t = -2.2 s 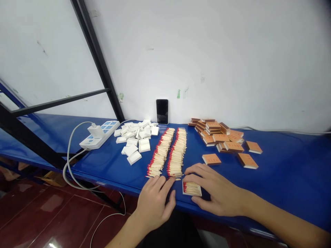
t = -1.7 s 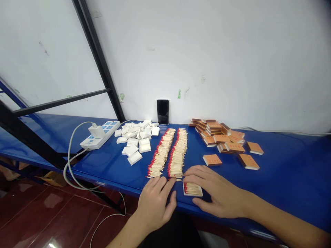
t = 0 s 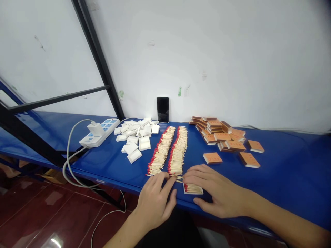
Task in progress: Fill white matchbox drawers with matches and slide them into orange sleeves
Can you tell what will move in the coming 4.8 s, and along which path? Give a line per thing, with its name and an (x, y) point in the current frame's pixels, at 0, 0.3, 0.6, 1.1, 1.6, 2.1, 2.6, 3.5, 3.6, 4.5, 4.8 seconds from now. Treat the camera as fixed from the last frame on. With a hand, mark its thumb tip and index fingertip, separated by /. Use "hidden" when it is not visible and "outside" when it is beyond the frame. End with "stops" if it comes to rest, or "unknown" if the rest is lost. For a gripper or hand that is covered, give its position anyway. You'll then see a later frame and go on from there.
right hand: (198, 200)/(184, 188) (198, 200)/(184, 189) (198, 202)/(184, 190) (199, 202)/(184, 192) (199, 204)/(184, 193) (199, 205)/(183, 194) (202, 212)/(183, 196) (203, 210)/(179, 190) (203, 211)/(179, 190) (203, 210)/(179, 191) (204, 212)/(180, 192)

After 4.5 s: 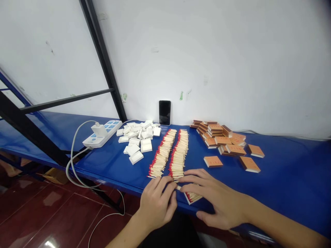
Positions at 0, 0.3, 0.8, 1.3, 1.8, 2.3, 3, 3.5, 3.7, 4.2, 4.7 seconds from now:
right hand: (203, 213)/(180, 193) (205, 215)/(180, 194) (202, 213)/(180, 193) (203, 216)/(182, 197) (200, 209)/(181, 193) (200, 205)/(182, 189) stops

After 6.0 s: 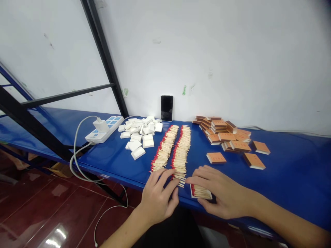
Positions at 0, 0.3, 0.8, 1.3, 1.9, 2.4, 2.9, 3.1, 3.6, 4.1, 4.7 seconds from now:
right hand: (201, 197)/(186, 186) (202, 196)/(185, 184) (200, 189)/(186, 177) (200, 189)/(186, 178) (200, 191)/(186, 177) (200, 192)/(188, 182) (201, 194)/(189, 188) (200, 194)/(186, 188) (200, 195)/(187, 188) (200, 196)/(185, 188) (199, 194)/(184, 179)

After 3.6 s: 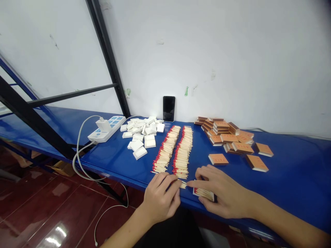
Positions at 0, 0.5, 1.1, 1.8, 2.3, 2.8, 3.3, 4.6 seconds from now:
right hand: (201, 196)/(189, 189) (202, 197)/(187, 188) (201, 195)/(186, 180) (201, 195)/(187, 181) (201, 195)/(187, 181) (201, 195)/(186, 179) (202, 195)/(186, 181) (201, 195)/(188, 185)

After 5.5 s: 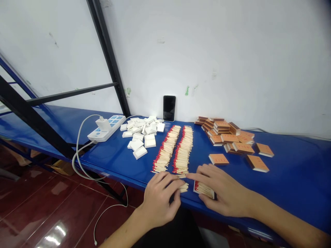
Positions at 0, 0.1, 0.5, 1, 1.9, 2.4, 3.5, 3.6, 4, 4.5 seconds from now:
left hand: (177, 189)/(186, 185) (178, 189)/(186, 186) (179, 188)/(186, 189) (176, 186)/(189, 178) (181, 186)/(189, 186) (179, 188)/(183, 195) (178, 184)/(182, 187) (177, 183)/(181, 187) (178, 184)/(181, 188) (176, 185)/(180, 185)
right hand: (203, 194)/(186, 178) (204, 193)/(186, 176) (204, 193)/(186, 177) (204, 194)/(186, 178) (203, 194)/(192, 186) (204, 195)/(191, 185) (203, 195)/(192, 186) (203, 195)/(192, 185) (208, 201)/(191, 186) (209, 197)/(194, 184)

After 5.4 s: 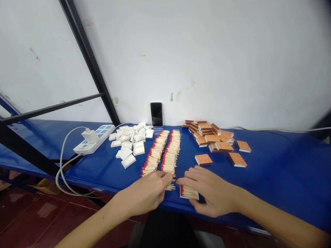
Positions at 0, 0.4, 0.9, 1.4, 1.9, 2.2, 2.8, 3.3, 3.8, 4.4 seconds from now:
white matchbox drawer with matches: (189, 192) (189, 190) (184, 190) (184, 191) (182, 191) (183, 190) (182, 191) (183, 192) stops
small bunch of red-tipped matches: (169, 187) (168, 188) (181, 187) (187, 192) (183, 189) (183, 190) (182, 191) (182, 192) stops
left hand: (161, 189)/(167, 191) (162, 192)/(164, 192) (173, 191)/(174, 189) (178, 194)/(180, 193) (175, 193)/(177, 192) (175, 199)/(180, 193) (175, 199)/(181, 192) (175, 199)/(183, 195) (175, 200)/(185, 197) (176, 200)/(184, 191)
right hand: (193, 201)/(178, 187) (193, 199)/(175, 182) (190, 200)/(179, 180) (189, 200)/(175, 169) (193, 192)/(175, 173) (193, 188)/(178, 180) (185, 191)/(176, 183) (186, 186)/(178, 184) (183, 186)/(179, 188) (186, 183)/(178, 184)

